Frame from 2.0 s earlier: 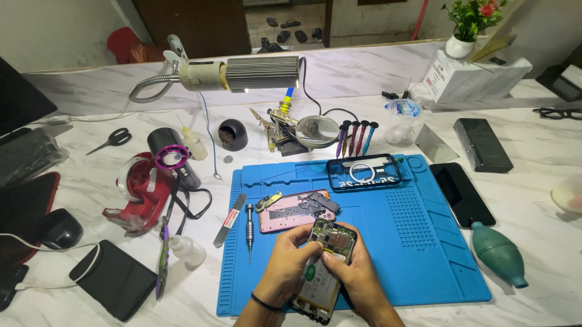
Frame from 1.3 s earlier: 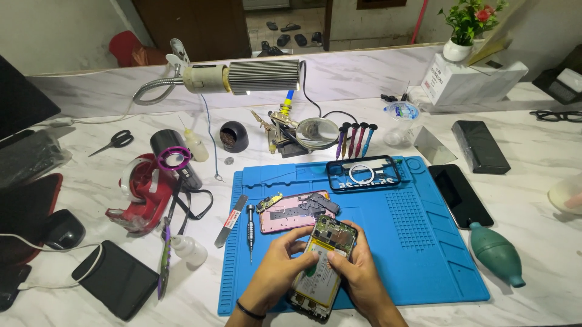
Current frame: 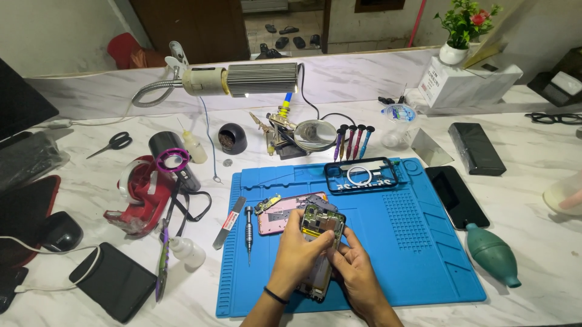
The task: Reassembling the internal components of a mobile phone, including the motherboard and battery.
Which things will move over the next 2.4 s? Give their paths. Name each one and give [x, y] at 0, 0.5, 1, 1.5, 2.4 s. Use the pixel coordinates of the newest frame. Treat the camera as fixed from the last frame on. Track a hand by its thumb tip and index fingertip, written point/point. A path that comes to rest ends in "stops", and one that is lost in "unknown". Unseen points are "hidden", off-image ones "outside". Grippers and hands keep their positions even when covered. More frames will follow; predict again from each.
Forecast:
opened phone with exposed battery: [318, 253] [320, 256] [321, 256] [322, 257] [374, 243]
left hand: [331, 233]/[319, 218] [333, 236]/[321, 224] [330, 238]/[321, 224] [331, 238]/[323, 224] [367, 272]/[372, 208]
right hand: [328, 247]/[334, 222] [338, 240]/[333, 225] [338, 238]/[332, 229] [341, 239]/[348, 223] [494, 253]/[528, 230]

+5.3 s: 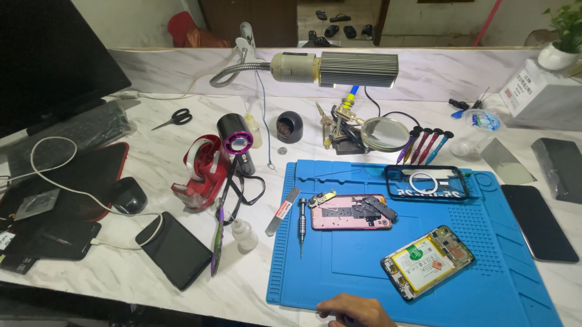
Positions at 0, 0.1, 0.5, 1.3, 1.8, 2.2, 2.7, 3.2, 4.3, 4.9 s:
small narrow circuit board: [322, 198] [322, 198] [322, 198] [330, 182] [342, 228] [339, 239] [342, 254] [344, 253] [340, 255] [346, 236]
right hand: [327, 319]/[318, 309] [327, 319]/[318, 307] [330, 316]/[319, 303] [335, 312]/[324, 303] [370, 313]/[361, 297] [401, 296]/[380, 279] [468, 279]/[463, 258] [464, 281]/[459, 260] [450, 264]/[443, 242] [387, 272]/[381, 245]

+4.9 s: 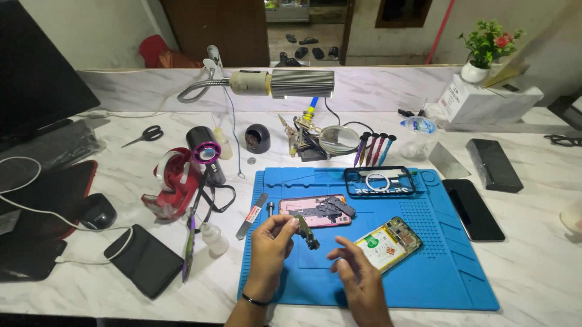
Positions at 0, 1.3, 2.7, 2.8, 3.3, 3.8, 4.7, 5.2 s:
small narrow circuit board: [306, 233] [314, 240] [319, 242] [320, 242] [321, 241] [326, 236] [324, 235] [321, 236]
left hand: [297, 222]/[298, 223] [315, 240]/[313, 242] [315, 237]/[318, 248] [315, 236]/[319, 248] [308, 237]/[315, 236] [281, 249]/[279, 245] [318, 251]/[313, 246] [314, 249]/[313, 246]
right hand: [341, 260]/[337, 237] [317, 248]/[306, 268] [322, 249]/[308, 264] [322, 248]/[308, 264] [325, 248]/[306, 257] [328, 243]/[307, 248] [323, 246]/[319, 255] [320, 247]/[315, 256]

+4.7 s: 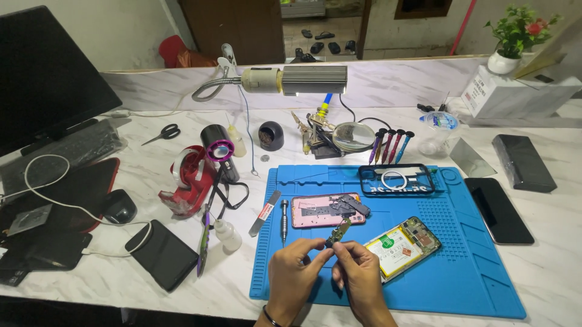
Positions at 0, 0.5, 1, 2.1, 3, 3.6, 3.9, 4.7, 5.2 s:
small narrow circuit board: [337, 234] [334, 235] [337, 235] [336, 235] [339, 234] [330, 245] [341, 246] [340, 244] [334, 248]
left hand: [331, 250]/[326, 245] [326, 248]/[325, 245] [326, 246]/[323, 251] [319, 242]/[322, 252] [307, 229]/[307, 224] [333, 268]/[328, 210] [342, 270]/[333, 217] [195, 240]/[195, 225] [205, 243]/[196, 244]
right hand: [336, 245]/[332, 254] [333, 246]/[327, 255] [333, 245]/[328, 255] [338, 245]/[332, 250] [340, 244]/[337, 250] [336, 252]/[331, 243] [358, 241]/[335, 230] [345, 240]/[335, 233] [338, 245]/[330, 238]

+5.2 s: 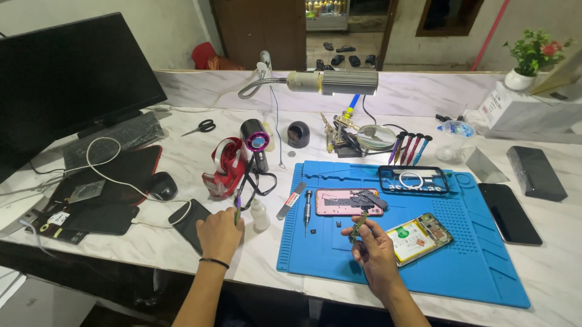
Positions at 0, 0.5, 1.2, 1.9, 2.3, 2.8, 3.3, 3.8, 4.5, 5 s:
small narrow circuit board: [357, 228] [356, 235] [327, 267] [323, 270] stops
purple and green toothbrush: [237, 218] [214, 235] [313, 250] [308, 260] stops
small clear dropper bottle: [259, 215] [259, 215] [259, 215] [258, 210] [262, 221] [272, 225] [296, 245] [296, 245] [294, 245] [270, 227]
left hand: [240, 220]/[232, 221] [221, 254]/[217, 237] [308, 265]/[309, 254] [269, 206]/[253, 184] [272, 211]/[269, 195] [290, 235]/[276, 212] [301, 258]/[303, 235] [299, 259]/[296, 241] [296, 257]/[292, 242] [282, 238]/[282, 223]
right hand: [361, 226]/[354, 220] [360, 229]/[351, 226] [325, 275]/[317, 257] [321, 280]/[324, 278] [321, 280]/[320, 273] [323, 282]/[323, 276] [323, 283]/[325, 280] stops

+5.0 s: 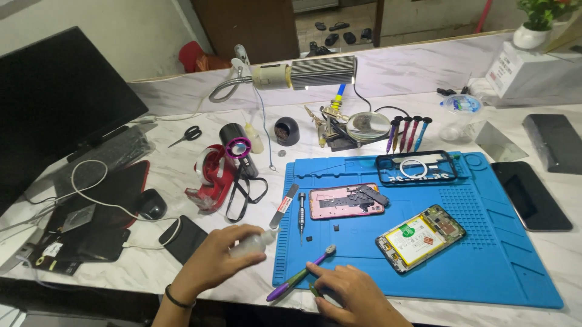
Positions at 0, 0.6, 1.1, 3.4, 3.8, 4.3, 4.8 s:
small narrow circuit board: [316, 290] [316, 291] [316, 289] [355, 249] [350, 256] [347, 261] [346, 260]
purple and green toothbrush: [300, 274] [300, 274] [301, 274] [292, 297] [312, 274] [313, 268] [299, 264]
small clear dropper bottle: [252, 243] [250, 212] stops
left hand: [265, 257]/[264, 238] [258, 213]/[246, 202] [288, 271]/[279, 261] [290, 311]/[296, 301] [304, 291]/[307, 269] [299, 274]/[310, 254] [288, 276]/[298, 257]
right hand: [315, 300]/[321, 298] [314, 300]/[317, 297] [315, 298]/[317, 294] [363, 244]/[350, 238] [355, 250]/[339, 241] [352, 253]/[335, 244] [351, 252]/[334, 244]

